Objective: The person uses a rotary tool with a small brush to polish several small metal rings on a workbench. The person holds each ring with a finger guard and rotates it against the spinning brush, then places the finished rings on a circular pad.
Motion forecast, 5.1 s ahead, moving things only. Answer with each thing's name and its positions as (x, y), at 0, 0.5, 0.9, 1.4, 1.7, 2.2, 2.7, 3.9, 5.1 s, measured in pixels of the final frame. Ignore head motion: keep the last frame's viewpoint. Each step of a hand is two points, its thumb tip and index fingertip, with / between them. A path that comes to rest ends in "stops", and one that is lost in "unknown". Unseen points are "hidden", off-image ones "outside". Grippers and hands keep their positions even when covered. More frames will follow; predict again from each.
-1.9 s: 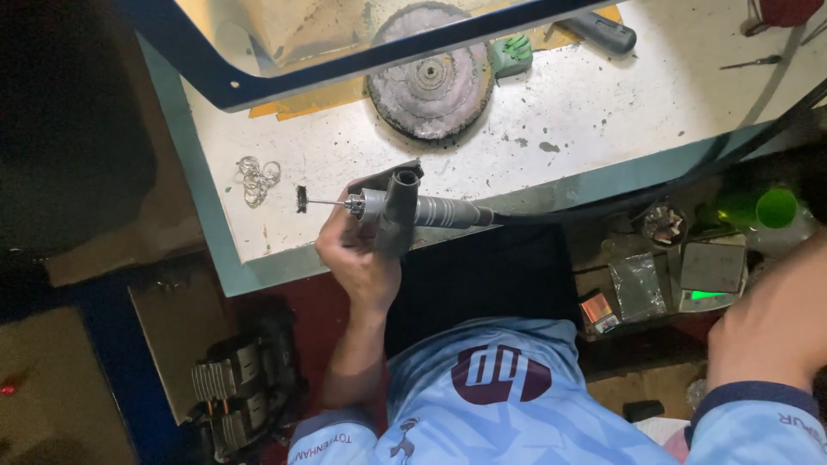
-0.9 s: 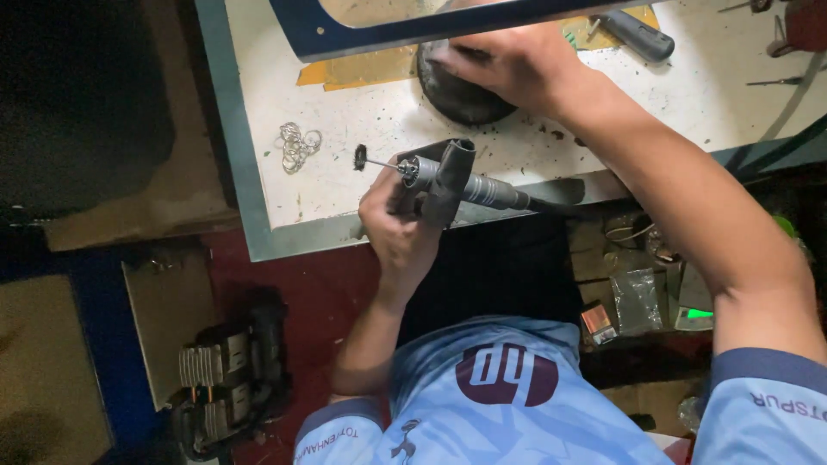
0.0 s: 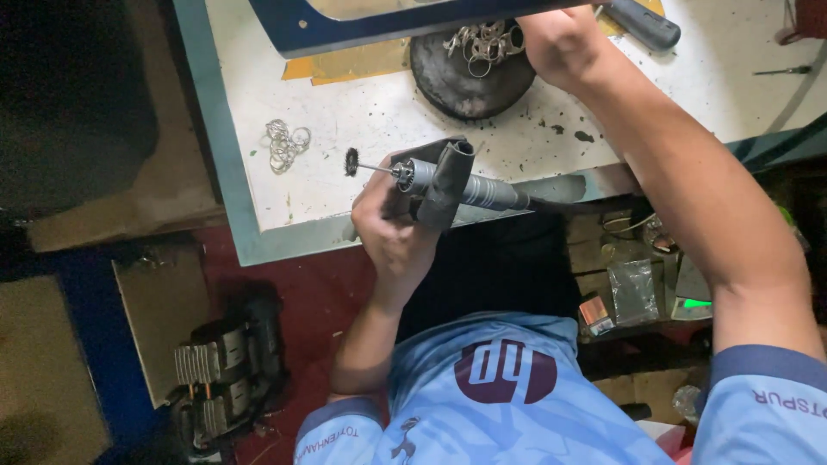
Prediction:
grey rotary tool with small brush: (463, 187) (462, 188) (464, 187) (466, 189) (517, 161) (599, 101) (555, 117) (581, 119) (534, 118)
left hand: (440, 187)/(442, 184) (446, 189)/(445, 182) (449, 185)/(447, 173) (476, 183)/(465, 176) (456, 180)/(441, 154) (403, 87)/(409, 63) (414, 126)/(401, 129) (476, 211)/(429, 149) (475, 152)/(477, 120)

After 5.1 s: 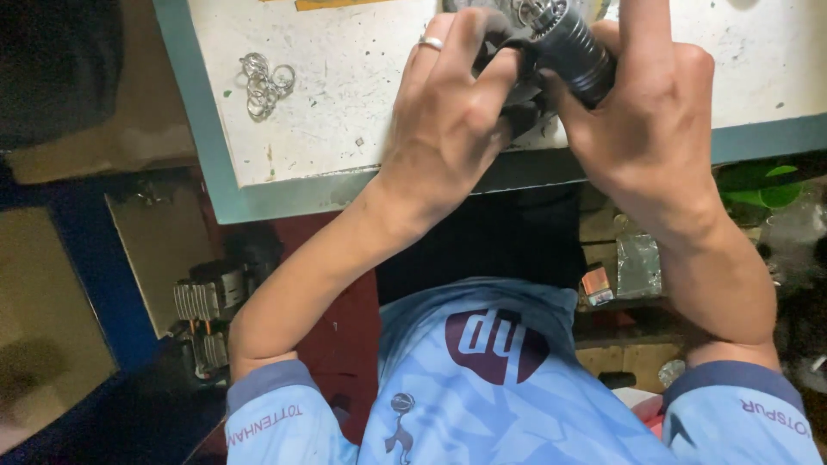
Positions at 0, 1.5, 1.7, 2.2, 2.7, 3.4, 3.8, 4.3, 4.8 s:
grey rotary tool with small brush: (578, 58) (675, 28) (675, 27) (699, 32) (615, 124) (584, 116) (585, 120) (589, 119) (579, 118)
single silver ring: hidden hidden hidden hidden (545, 85) (517, 87) stops
left hand: (497, 99)/(504, 56) (491, 101)/(475, 106) (487, 105)/(474, 105) (478, 105)/(472, 97) (456, 64)/(473, 87) (485, 49)/(471, 91) (478, 65)/(465, 90) (474, 68)/(468, 89) (467, 73)/(466, 89)
right hand: (550, 64)/(594, 14) (671, 21)/(688, 20) (671, 22)/(689, 28) (689, 15)/(704, 38) (595, 132)/(619, 90) (563, 130)/(589, 82) (564, 136)/(594, 85) (563, 137)/(595, 84) (556, 132)/(586, 79)

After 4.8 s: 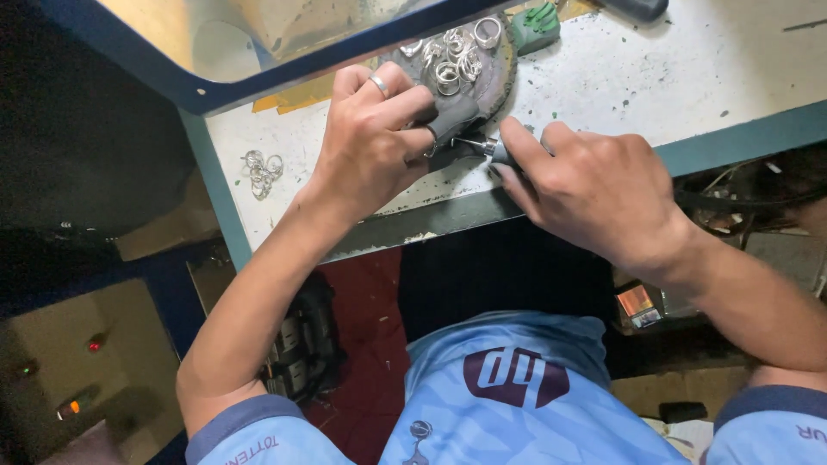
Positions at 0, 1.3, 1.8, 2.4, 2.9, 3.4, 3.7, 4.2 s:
right hand: (497, 171)/(512, 124) (501, 172)/(514, 122) (507, 173)/(518, 125) (508, 174)/(521, 126) (510, 169)/(520, 124) (514, 165)/(521, 122) stops

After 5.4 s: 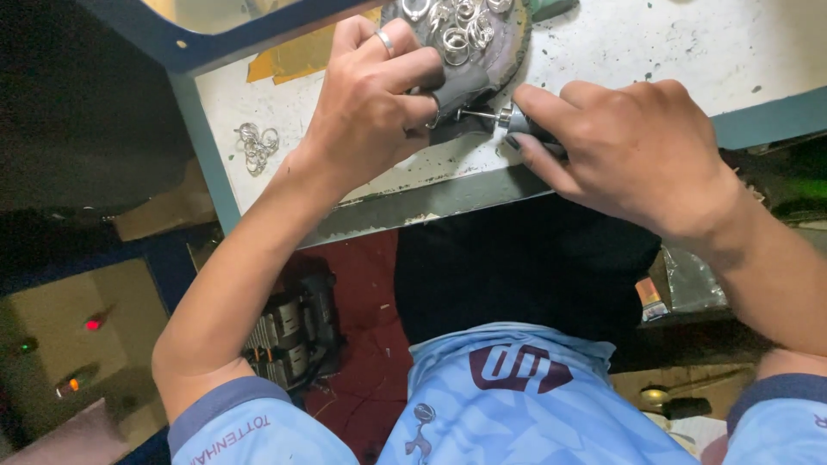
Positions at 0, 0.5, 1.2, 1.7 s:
left hand: (430, 96)/(412, 120) (434, 98)/(410, 119) (423, 81)/(403, 125) (403, 99)/(397, 124)

